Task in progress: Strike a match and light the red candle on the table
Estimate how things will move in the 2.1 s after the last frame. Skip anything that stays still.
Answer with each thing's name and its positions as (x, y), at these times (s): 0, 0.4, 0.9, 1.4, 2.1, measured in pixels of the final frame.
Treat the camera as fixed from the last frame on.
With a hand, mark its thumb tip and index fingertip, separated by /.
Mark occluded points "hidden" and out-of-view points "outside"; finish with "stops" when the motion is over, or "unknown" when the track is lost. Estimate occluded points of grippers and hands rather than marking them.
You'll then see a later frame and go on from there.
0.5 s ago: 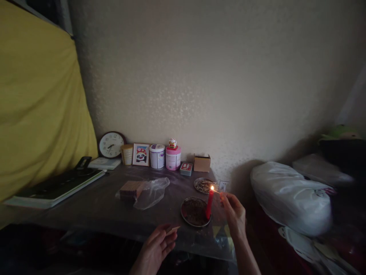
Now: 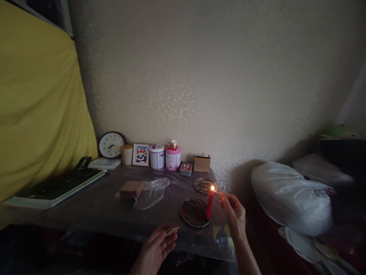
wooden match: (217, 192) (217, 192) (217, 193) (219, 191) (241, 195)
right hand: (222, 195)/(221, 197) (222, 195)/(220, 197) (222, 195)/(221, 197) (224, 195)/(223, 196) (246, 201)/(244, 202)

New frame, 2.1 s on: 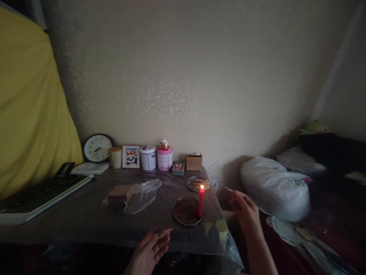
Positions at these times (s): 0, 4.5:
right hand: (235, 195)/(233, 196) (213, 214)/(211, 218)

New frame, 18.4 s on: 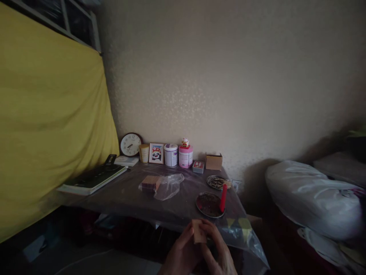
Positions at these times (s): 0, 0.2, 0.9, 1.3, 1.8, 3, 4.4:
small brown matchbox: (199, 231) (199, 231) (200, 230) (199, 230) (198, 231) (201, 246) (203, 252)
left hand: (193, 227)/(200, 224) (193, 228)/(202, 223) (195, 228)/(204, 223) (195, 228)/(204, 223) (192, 228)/(200, 220) (197, 237)/(206, 234) (199, 239)/(208, 242)
right hand: (203, 243)/(200, 228) (203, 242)/(200, 227) (204, 242)/(202, 224) (203, 242)/(203, 224) (201, 245)/(201, 224) (214, 233)/(210, 234) (213, 240)/(206, 240)

